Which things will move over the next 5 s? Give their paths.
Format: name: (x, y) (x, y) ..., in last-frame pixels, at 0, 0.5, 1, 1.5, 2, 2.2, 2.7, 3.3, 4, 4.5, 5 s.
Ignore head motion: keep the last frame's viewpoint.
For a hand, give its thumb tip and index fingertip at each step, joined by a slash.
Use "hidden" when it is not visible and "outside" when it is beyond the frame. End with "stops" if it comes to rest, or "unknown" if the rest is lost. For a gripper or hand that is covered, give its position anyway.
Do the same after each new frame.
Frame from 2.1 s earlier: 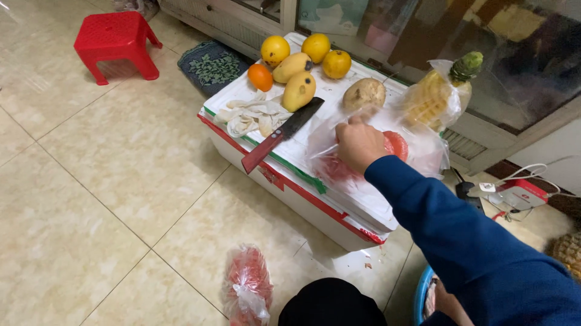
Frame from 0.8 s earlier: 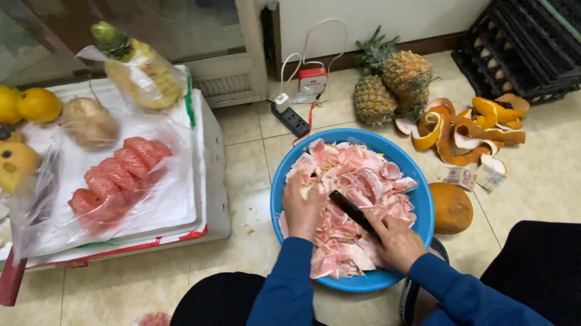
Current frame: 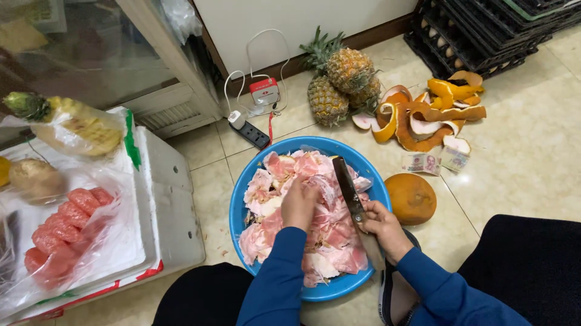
dark-bladed knife with brown wooden handle: (358, 216) (360, 210) (316, 240) (317, 278) (332, 274) (331, 273) (315, 269) (361, 195) (338, 276) (312, 255) (328, 213)
pink pomelo segment: (316, 188) (315, 194) (254, 216) (253, 225) (264, 229) (267, 230) (281, 231) (286, 242) (275, 240) (286, 251) (287, 256)
left hand: (317, 189)/(305, 179) (308, 197)/(300, 185) (241, 206)/(244, 196) (232, 214)/(240, 205) (244, 218)/(252, 208) (246, 220)/(255, 212) (266, 224)/(272, 216) (275, 224)/(281, 213) (261, 230)/(271, 218) (268, 233)/(281, 233) (279, 234)/(291, 225)
right hand: (362, 226)/(360, 211) (361, 216)/(355, 197) (323, 236)/(303, 219) (316, 286)/(298, 244) (326, 289)/(317, 240) (324, 288)/(317, 238) (309, 285)/(295, 240) (360, 199)/(341, 178) (337, 294)/(317, 246) (323, 270)/(300, 239) (337, 216)/(316, 193)

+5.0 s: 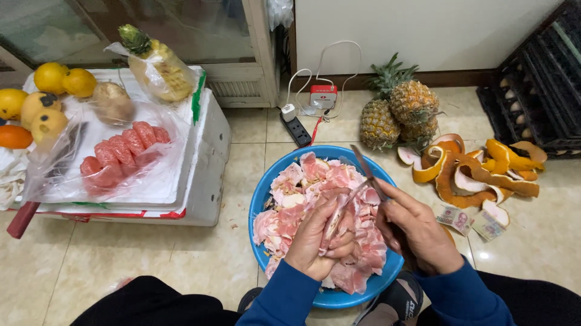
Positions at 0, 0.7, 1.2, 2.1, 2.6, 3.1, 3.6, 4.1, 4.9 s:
dark-bladed knife with brown wooden handle: (383, 199) (378, 241) (356, 220) (376, 202) (361, 218) (359, 239) stops
pink pomelo segment: (334, 222) (331, 214) (335, 223) (343, 212) (303, 210) (314, 206) (320, 209) (317, 207) (293, 201)
left hand: (333, 201)/(346, 197) (327, 198)/(337, 193) (325, 199)/(336, 200) (355, 222)/(353, 202) (297, 195)/(306, 181) (298, 198)/(316, 180) (304, 202)/(322, 184) (315, 198)/(320, 189) (282, 190)/(293, 183)
right hand: (389, 206)/(374, 182) (369, 255)/(369, 204) (356, 237)/(345, 202) (378, 212)/(364, 187) (357, 221)/(358, 206) (338, 220)/(337, 217) (335, 220)/(331, 220) (343, 219)/(340, 216) (341, 224)/(343, 226)

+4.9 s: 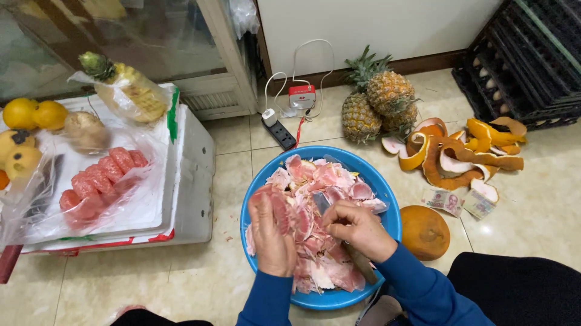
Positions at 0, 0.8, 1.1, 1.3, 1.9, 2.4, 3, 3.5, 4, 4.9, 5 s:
pink pomelo segment: (274, 210) (291, 209) (289, 212) (287, 216) (284, 214) (303, 220) (296, 210) (309, 208) (312, 206) (316, 210) (316, 210)
left hand: (262, 200)/(273, 191) (284, 204)/(286, 191) (274, 206)/(280, 191) (273, 207)/(278, 194) (277, 197)/(275, 193) (296, 199)/(299, 195) (289, 204)/(281, 190) (299, 208)/(299, 197) (301, 208)/(302, 198) (304, 209)/(309, 197) (303, 208)/(310, 195)
right hand: (327, 226)/(329, 229) (309, 230)/(311, 225) (310, 235)/(312, 234) (317, 224)/(318, 223) (309, 235)/(312, 232) (331, 181)/(334, 180) (331, 215)/(328, 203) (324, 212)/(320, 201) (328, 208)/(321, 201) (329, 209)/(324, 203) (331, 207)/(326, 204)

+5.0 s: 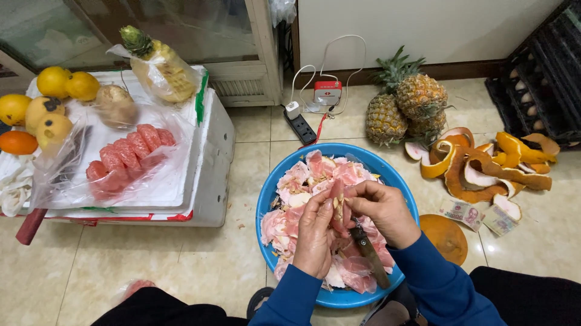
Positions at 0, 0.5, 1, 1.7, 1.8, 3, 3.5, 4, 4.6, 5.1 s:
pink pomelo segment: (339, 205) (338, 211) (338, 216) (308, 207) (308, 208) (326, 210) (331, 215) (331, 215) (330, 210) (326, 211)
left hand: (327, 201)/(333, 189) (328, 200)/(338, 190) (338, 204)/(341, 198) (297, 194)/(302, 189) (297, 195)/(303, 190) (319, 202)/(319, 184) (320, 203)/(328, 190) (321, 203)/(327, 190) (318, 198)/(317, 185) (316, 200)/(318, 189)
right hand: (353, 203)/(348, 200) (357, 205)/(354, 205) (349, 205)/(349, 205) (322, 232)/(325, 220) (325, 232)/(326, 224) (333, 212)/(333, 204) (346, 211)/(343, 206) (350, 212)/(346, 206) (341, 217)/(340, 206) (334, 219)/(335, 212)

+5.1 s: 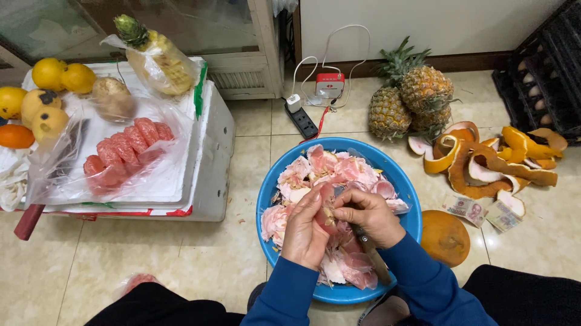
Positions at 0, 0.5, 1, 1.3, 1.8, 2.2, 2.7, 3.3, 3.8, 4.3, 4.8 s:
left hand: (316, 195)/(318, 185) (319, 196)/(315, 181) (324, 199)/(320, 182) (320, 198)/(315, 181) (318, 195)/(313, 179) (324, 196)/(317, 179) (323, 196)/(318, 181) (313, 190)/(312, 175) (315, 189)/(313, 173) (318, 187)/(318, 177) (309, 190)/(314, 181)
right hand: (334, 215)/(335, 208) (334, 214)/(337, 207) (336, 210)/(340, 209) (346, 207)/(346, 200) (333, 215)/(340, 211) (333, 214)/(339, 212) (334, 216)/(338, 213) (338, 216)/(343, 207) (342, 221)/(339, 216) (332, 224)/(332, 222) (332, 224)/(330, 223)

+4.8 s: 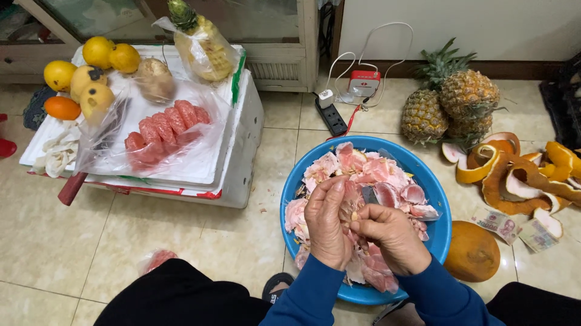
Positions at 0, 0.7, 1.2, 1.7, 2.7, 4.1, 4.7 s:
dark-bladed knife with brown wooden handle: (387, 237) (387, 237) (387, 237) (387, 237) (387, 234) (366, 253) (357, 246)
pink pomelo segment: (350, 206) (344, 202) (378, 200) (379, 190) (333, 204) (316, 196) (316, 199)
left hand: (337, 188)/(343, 180) (330, 186)/(333, 176) (322, 184)/(336, 163) (370, 197)/(360, 170) (314, 173)/(334, 168) (288, 174)/(310, 173) (285, 179)/(306, 178)
right hand: (356, 225)/(354, 224) (380, 214)/(378, 203) (383, 208)/(381, 192) (379, 207)/(384, 195) (390, 254)/(394, 218) (364, 268)/(359, 227) (349, 261)/(351, 221)

